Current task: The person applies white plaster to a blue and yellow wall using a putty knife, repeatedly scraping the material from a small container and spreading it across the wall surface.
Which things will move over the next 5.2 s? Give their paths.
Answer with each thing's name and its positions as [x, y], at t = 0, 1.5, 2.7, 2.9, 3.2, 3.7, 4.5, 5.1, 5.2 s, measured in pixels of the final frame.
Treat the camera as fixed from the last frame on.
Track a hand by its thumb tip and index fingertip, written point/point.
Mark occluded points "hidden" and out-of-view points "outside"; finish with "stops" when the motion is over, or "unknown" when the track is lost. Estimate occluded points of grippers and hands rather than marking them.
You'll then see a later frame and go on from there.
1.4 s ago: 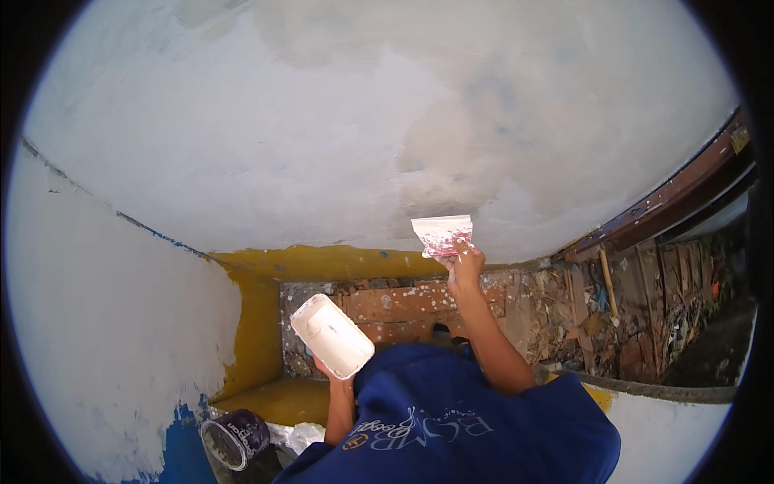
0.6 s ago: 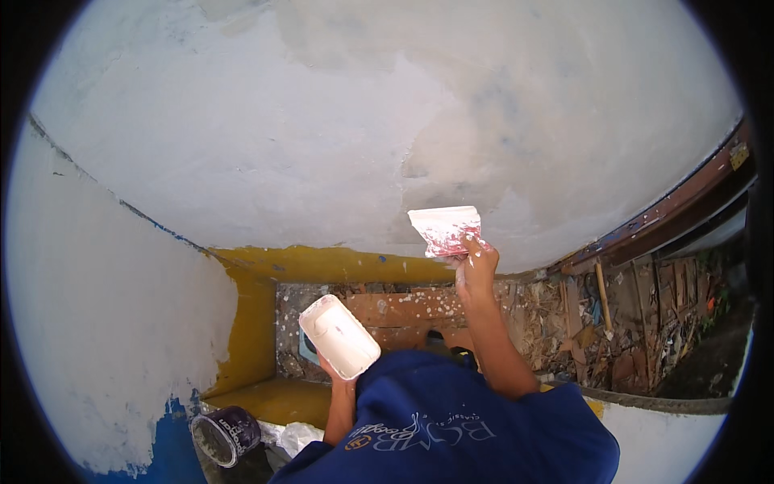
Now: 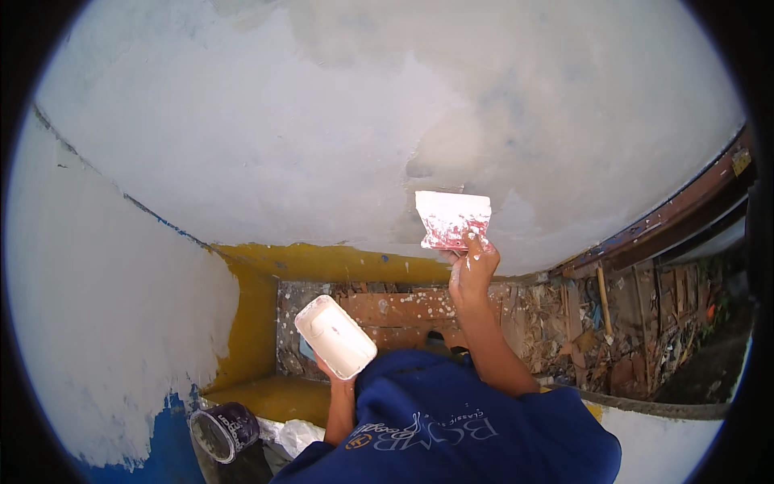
red putty knife coated in white plaster: [453, 219] [452, 197] [446, 242] [453, 223] [483, 174] [440, 215] [461, 208] [464, 187] [479, 192]
right hand: [467, 228]/[461, 222] [465, 213]/[454, 205] [455, 249]/[452, 247] [465, 227]/[460, 224] [504, 193]/[493, 187] [457, 215]/[453, 215] [475, 210]/[468, 210] [485, 191]/[479, 190] [497, 201]/[490, 199]

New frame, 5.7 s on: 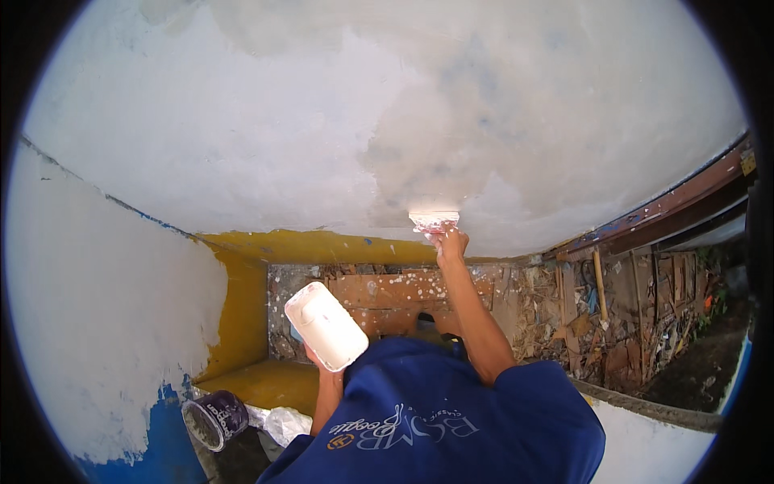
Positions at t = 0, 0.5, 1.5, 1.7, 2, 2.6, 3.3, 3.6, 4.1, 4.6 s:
red putty knife coated in white plaster: [434, 220] [482, 204] [468, 220] [483, 199] [461, 223] [450, 234] [467, 220] [416, 226] [457, 186] [389, 221]
white rectangular plaster container: [327, 327] [333, 322] [347, 328] [353, 330] [356, 331] [347, 334] [347, 333] [337, 340] [340, 328] [322, 339]
left hand: [303, 331]/[318, 310] [308, 324]/[322, 303] [323, 332]/[338, 310] [328, 334]/[343, 310] [332, 336]/[345, 313] [325, 339]/[339, 316] [326, 338]/[339, 316] [315, 345]/[327, 323] [315, 335]/[327, 312] [297, 344]/[310, 319]
right hand: [442, 222]/[440, 221] [498, 216]/[491, 211] [476, 219]/[472, 219] [496, 208]/[492, 206] [475, 221]/[470, 221] [460, 235]/[459, 235] [480, 228]/[476, 224] [422, 232]/[421, 231] [471, 204]/[463, 195] [393, 225]/[391, 222]

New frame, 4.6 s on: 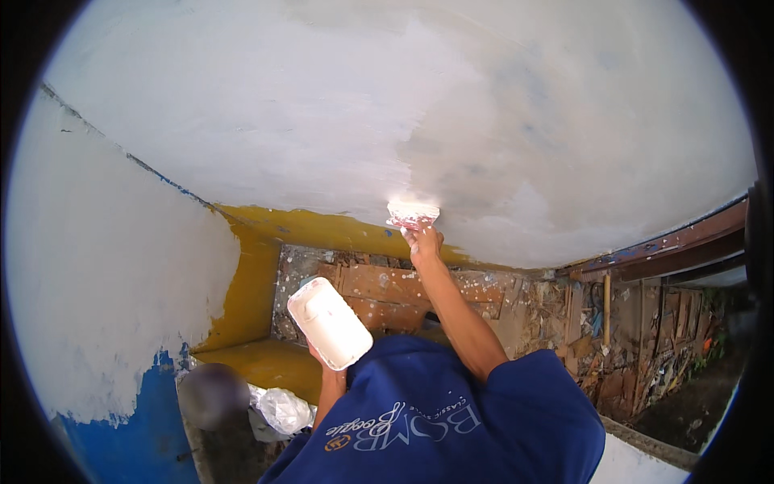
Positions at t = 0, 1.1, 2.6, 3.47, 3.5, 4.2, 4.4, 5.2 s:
red putty knife coated in white plaster: [414, 214] [475, 220] [477, 203] [533, 192] [544, 190] [563, 185] [540, 160] [542, 202]
white rectangular plaster container: [330, 323] [339, 315] hidden [354, 306] [357, 304] [320, 295] [312, 288] [314, 283]
right hand: [418, 218]/[416, 215] [485, 226]/[482, 224] [489, 207]/[485, 206] [548, 201]/[542, 197] [552, 202]/[547, 197] [543, 203]/[551, 194] [523, 179]/[544, 158] [537, 211]/[540, 207]

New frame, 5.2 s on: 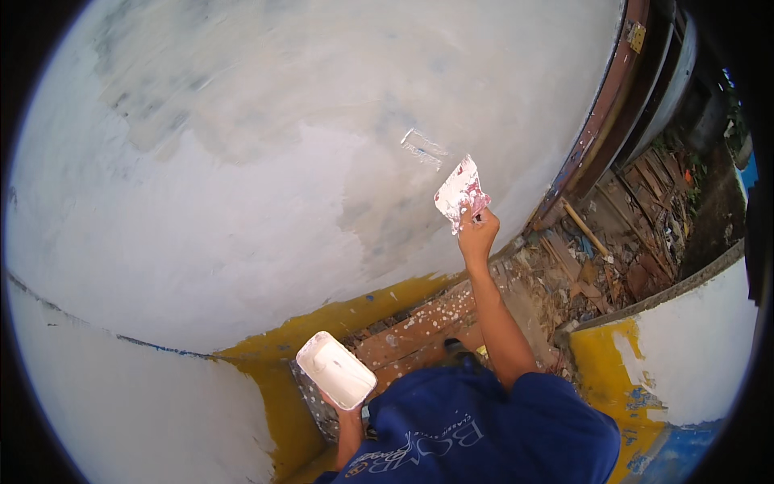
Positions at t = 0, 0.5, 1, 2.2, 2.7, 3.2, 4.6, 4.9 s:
red putty knife coated in white plaster: [462, 194] [402, 154] [414, 201] [475, 180] [443, 163] [456, 158] [462, 174] [417, 213]
white rectangular plaster container: [336, 370] [336, 375] [336, 379] hidden hidden [356, 378] [368, 376] [370, 374]
right hand: [463, 202]/[463, 198] [407, 171]/[409, 178] [423, 217]/[422, 203] [464, 191]/[468, 176] [435, 189]/[438, 167] [456, 178]/[459, 158] [455, 192]/[462, 173] [426, 230]/[422, 213]

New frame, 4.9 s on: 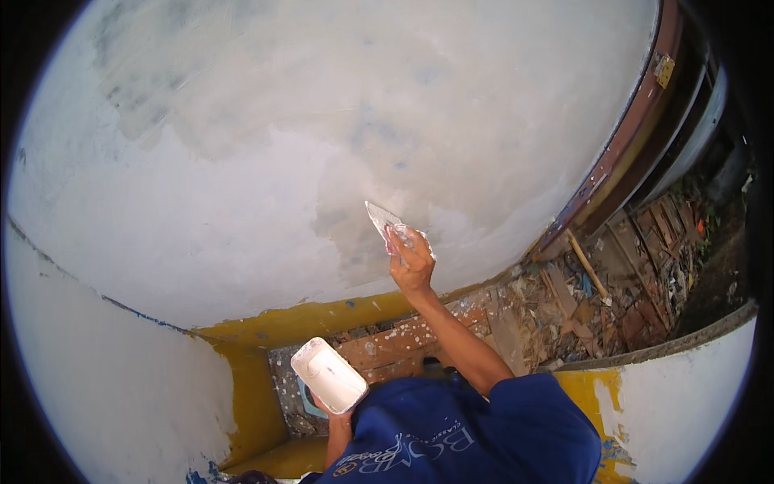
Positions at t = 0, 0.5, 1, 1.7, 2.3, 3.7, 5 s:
red putty knife coated in white plaster: [391, 227] [370, 213] [416, 211] [416, 147] [383, 165] [485, 157] [409, 236]
right hand: [397, 245]/[394, 228] [379, 235]/[377, 215] [415, 236]/[415, 214] [413, 182]/[414, 152] [385, 196]/[382, 169] [473, 171]/[484, 152] [420, 261]/[407, 239]

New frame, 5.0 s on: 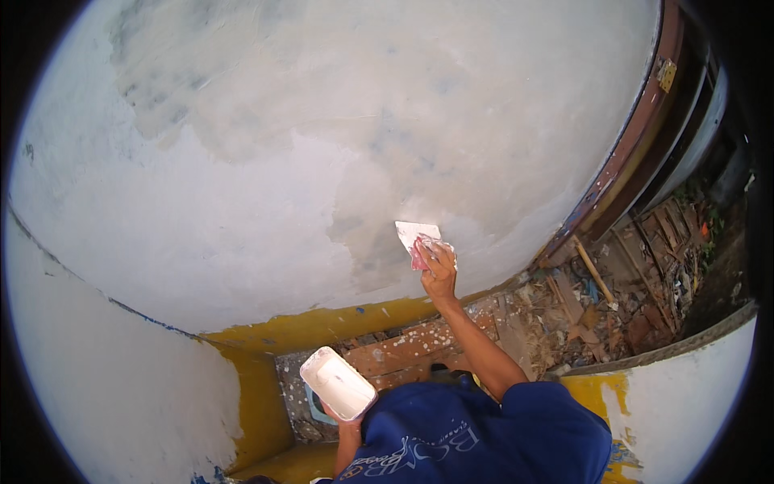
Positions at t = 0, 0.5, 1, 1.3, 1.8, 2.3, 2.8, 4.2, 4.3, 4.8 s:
red putty knife coated in white plaster: [420, 242] [414, 261] [428, 257] [532, 159] [491, 203] [461, 209] [501, 9] [471, 217] [471, 218] [463, 232]
white rectangular plaster container: [339, 384] [335, 383] [337, 379] [338, 376] [341, 372] [345, 371] [344, 367] [353, 366] [354, 366] [366, 360]
right hand: [431, 267]/[419, 245] [425, 283]/[411, 262] [443, 275]/[430, 255] [529, 183]/[534, 156] [497, 227]/[491, 204] [472, 233]/[459, 211] [531, 36]/[504, 5] [482, 241]/[465, 221] [484, 238]/[467, 219] [474, 250]/[458, 231]

